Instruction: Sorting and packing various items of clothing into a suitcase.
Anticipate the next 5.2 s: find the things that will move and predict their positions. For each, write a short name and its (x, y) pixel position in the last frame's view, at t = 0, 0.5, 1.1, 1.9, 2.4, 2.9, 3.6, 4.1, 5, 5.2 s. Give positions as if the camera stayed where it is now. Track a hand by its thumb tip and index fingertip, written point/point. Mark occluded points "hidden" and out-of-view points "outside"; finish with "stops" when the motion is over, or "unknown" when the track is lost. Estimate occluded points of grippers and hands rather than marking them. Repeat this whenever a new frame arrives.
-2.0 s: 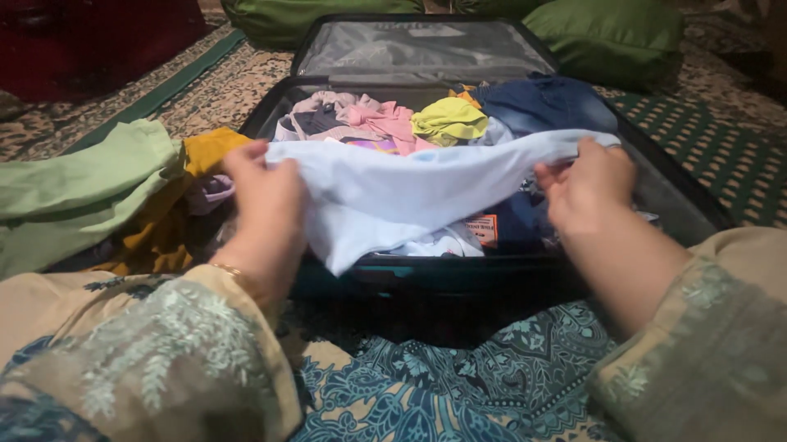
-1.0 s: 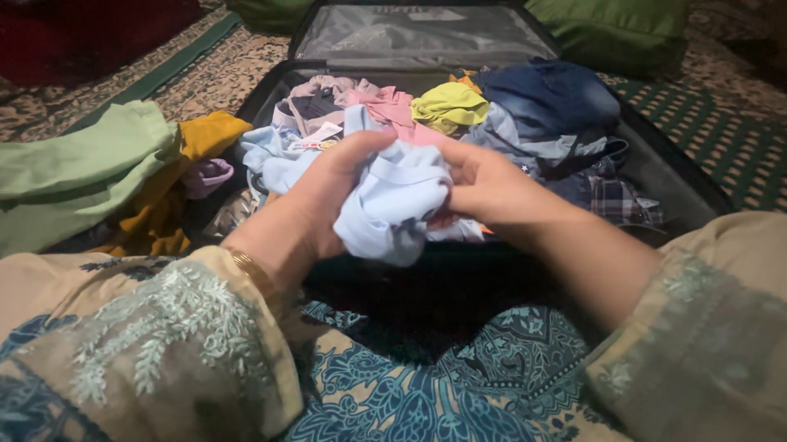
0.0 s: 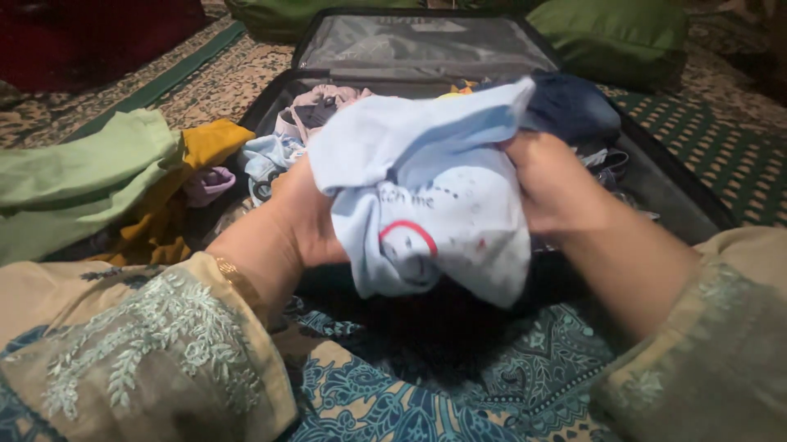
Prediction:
light blue fish-print tank top: (424, 196) (415, 215) (399, 213) (407, 199) (434, 195) (431, 197) (414, 244) (427, 239) (440, 219) (444, 218)
left hand: (370, 106)/(444, 143) (354, 181)/(325, 168) (333, 198)/(344, 163) (335, 187)/(304, 160) (350, 212)/(334, 205) (347, 186)/(350, 163) (325, 201)/(308, 203) (327, 221)/(295, 215) (326, 148)/(328, 124) (344, 199)/(345, 155)
right hand: (483, 125)/(451, 127) (468, 188)/(466, 182) (472, 199)/(460, 214) (474, 202)/(471, 194) (524, 176)/(505, 153) (509, 176)/(492, 155) (479, 226)/(487, 237) (523, 178)/(504, 158) (535, 145)/(525, 129) (534, 154)/(524, 125)

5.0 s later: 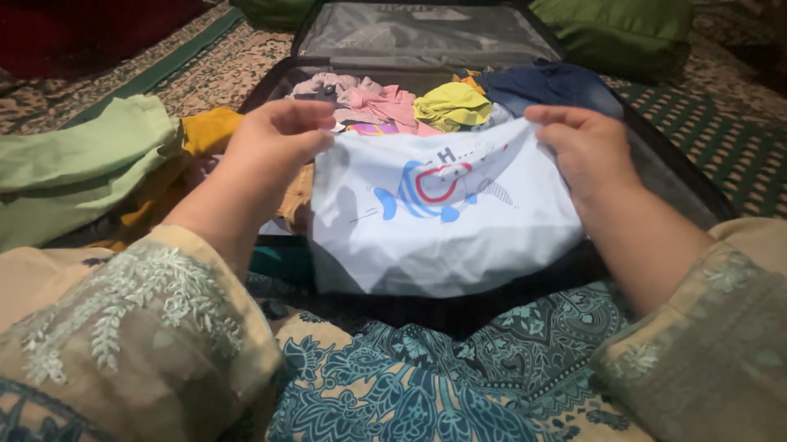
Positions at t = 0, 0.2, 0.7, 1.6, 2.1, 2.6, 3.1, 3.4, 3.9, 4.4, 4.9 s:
light blue fish-print tank top: (440, 209) (444, 208) (421, 186) (413, 192) (406, 186) (392, 184) (386, 189) (384, 185) (312, 148) (337, 139) (300, 124)
light blue patterned shorts: hidden hidden hidden hidden (465, 231) (465, 231) (465, 231) (465, 231) (401, 194) (404, 196) (368, 187)
left hand: (326, 136)/(328, 111) (344, 187)/(345, 143) (306, 107)/(294, 100) (319, 174)/(311, 173) (336, 188)/(324, 187) (322, 143)/(334, 183) (341, 173)/(333, 177) (359, 139)/(367, 174) (327, 181)/(318, 166) (350, 146)/(347, 186) (334, 166)/(331, 144)
right hand: (537, 134)/(528, 118) (536, 143)/(527, 114) (532, 136)/(530, 123) (517, 190)/(506, 190) (531, 152)/(536, 127) (445, 155)/(428, 129) (446, 198)/(438, 200) (407, 208)/(396, 179) (431, 207)/(424, 188) (419, 176)/(407, 156) (407, 191)/(392, 181)

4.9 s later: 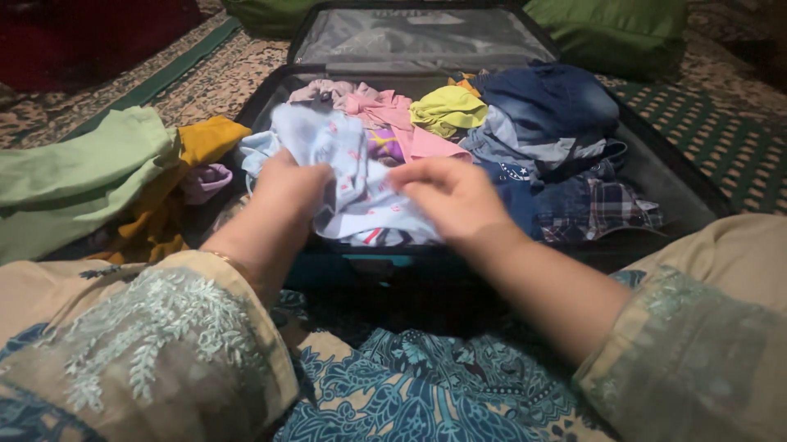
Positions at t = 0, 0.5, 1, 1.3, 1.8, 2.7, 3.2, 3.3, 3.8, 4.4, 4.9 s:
light blue fish-print tank top: (295, 129) (220, 123) hidden hidden hidden hidden hidden hidden hidden hidden hidden
light blue patterned shorts: (363, 190) (186, 157) (100, 149) (102, 141) (94, 150) (50, 144) (32, 166) stops
dark blue shirt with orange tag: (514, 196) (514, 196) (514, 196) (514, 196) (514, 196) (514, 196) (514, 196) (514, 196) (454, 190) (417, 186) (347, 190)
left hand: (331, 170)/(327, 148) (107, 78)/(38, 21) (241, 156)/(210, 151) (213, 192)/(216, 184) (214, 159)/(168, 145) (162, 242)/(146, 204) (243, 158)/(238, 145) (296, 168)/(286, 156) (362, 227)/(355, 197) (360, 178)/(341, 155) (271, 153)/(253, 134)
right hand: (403, 194)/(388, 184) (412, 199)/(401, 189) (408, 205)/(397, 201) (408, 207)/(398, 205) (403, 215)/(399, 185) (411, 218)/(406, 207) (402, 231)/(399, 218) (400, 237)/(396, 224) (420, 198)/(417, 201) (388, 241)/(363, 226) (442, 219)/(439, 195)

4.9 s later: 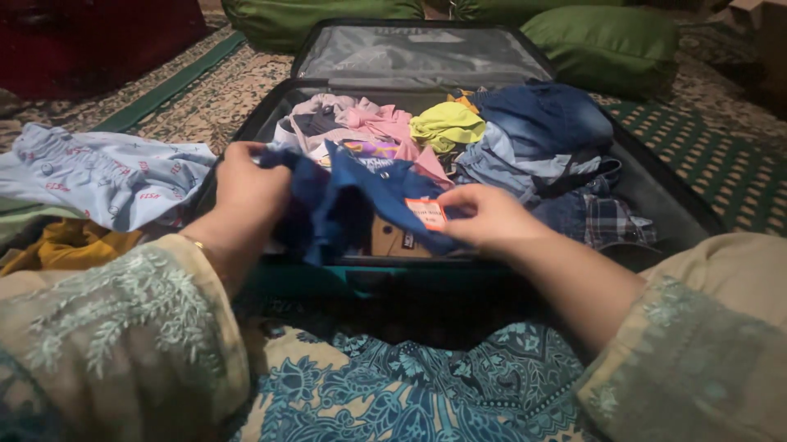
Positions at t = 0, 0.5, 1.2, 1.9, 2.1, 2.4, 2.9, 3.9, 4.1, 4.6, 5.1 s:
dark blue shirt with orange tag: (357, 199) (388, 206) (404, 197) (386, 152) (385, 162) (375, 185) (406, 169) (370, 136) (371, 144) (370, 155) (374, 158)
left hand: (281, 163)/(263, 145) (354, 222)/(344, 172) (341, 182)/(341, 172) (275, 93)/(289, 93) (314, 78)/(341, 101) (282, 168)/(279, 157) (268, 150)/(281, 167) (370, 158)/(381, 193) (362, 189)/(360, 192) (377, 172)/(377, 184) (367, 152)/(375, 170)
right hand: (444, 229)/(440, 206) (422, 256)/(429, 208) (473, 172)/(463, 154) (495, 151)/(481, 152) (503, 150)/(492, 155) (504, 166)/(505, 158) (523, 128)/(517, 171) (415, 202)/(403, 190) (406, 192)/(384, 198) (431, 160)/(404, 200) (431, 163)/(401, 178)

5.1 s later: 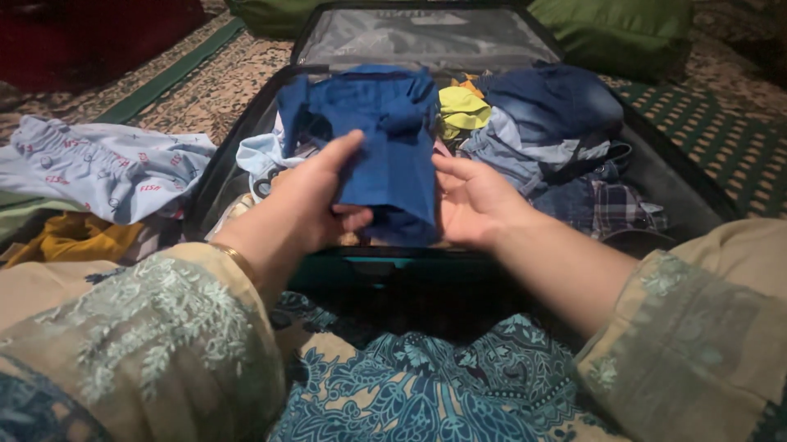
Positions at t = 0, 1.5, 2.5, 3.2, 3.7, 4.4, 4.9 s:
dark blue shirt with orange tag: (375, 147) (413, 158) (400, 201) (403, 198) (410, 202) (405, 206) (400, 146)
left hand: (367, 142)/(376, 160) (328, 158)/(333, 158) (307, 137)/(305, 140) (256, 116)/(247, 94) (334, 171)/(336, 150) (323, 185)/(314, 167) (314, 149)/(329, 122)
right hand: (435, 152)/(403, 168) (534, 123)/(510, 133) (448, 203)/(457, 160) (505, 139)/(499, 138) (477, 162)/(472, 166) (494, 216)/(518, 226) (538, 143)/(508, 129)

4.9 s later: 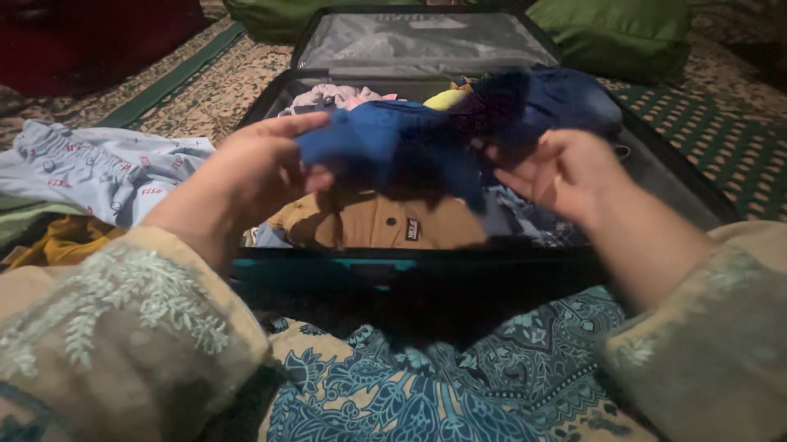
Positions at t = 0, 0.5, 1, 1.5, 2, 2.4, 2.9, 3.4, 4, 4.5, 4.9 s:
dark blue shirt with orange tag: (400, 147) (423, 173) (408, 154) (414, 153) (403, 183) (393, 178) (397, 148) (410, 144) (383, 190) (390, 193) (389, 194)
left hand: (315, 151)/(330, 124) (313, 138)/(305, 126) (307, 130)/(307, 138) (309, 117)/(318, 138) (322, 156)/(334, 161) (327, 139)/(336, 144) (309, 90)/(333, 96) (314, 96)/(363, 131) (290, 162)/(291, 153) (347, 197)/(315, 164) (365, 227)/(316, 175)
right hand: (535, 144)/(506, 131) (526, 135)/(504, 137) (512, 165)/(516, 175) (512, 172)/(510, 179) (488, 186)/(493, 168) (388, 250)/(402, 169) (424, 179)/(422, 187) (496, 101)/(439, 112) (454, 187)/(445, 182) (394, 228)/(392, 207) (390, 240)/(402, 191)

